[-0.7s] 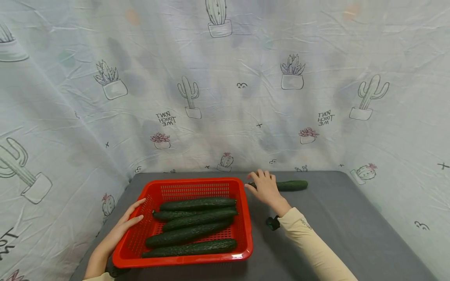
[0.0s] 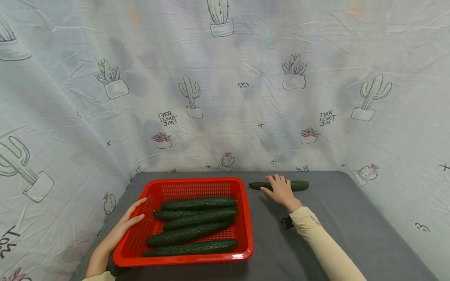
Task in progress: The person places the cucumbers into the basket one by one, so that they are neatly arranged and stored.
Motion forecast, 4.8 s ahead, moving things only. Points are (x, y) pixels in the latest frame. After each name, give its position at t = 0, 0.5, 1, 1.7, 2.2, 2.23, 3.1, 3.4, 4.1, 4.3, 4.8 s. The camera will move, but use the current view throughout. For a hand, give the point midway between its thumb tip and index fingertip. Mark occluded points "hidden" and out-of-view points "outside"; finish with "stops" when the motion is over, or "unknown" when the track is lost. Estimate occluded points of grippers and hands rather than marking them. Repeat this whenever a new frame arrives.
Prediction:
long green cucumber: (279, 186) (279, 186) (279, 186) (281, 189) (280, 181) (280, 181) (272, 174) (263, 176) (233, 186) (226, 189) (209, 198)
right hand: (261, 185) (270, 187) (268, 188) (268, 190) (265, 182) (265, 181) (255, 173) (246, 176) (216, 189) (208, 192) (190, 200)

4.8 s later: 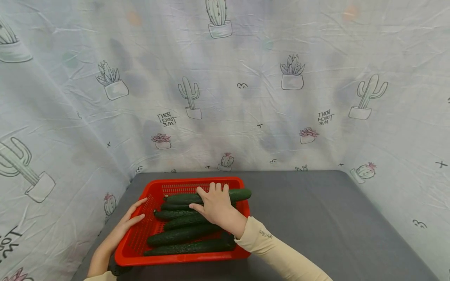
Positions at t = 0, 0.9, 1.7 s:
long green cucumber: (209, 197) (199, 208) (198, 214)
right hand: (191, 200) (183, 213) (184, 222)

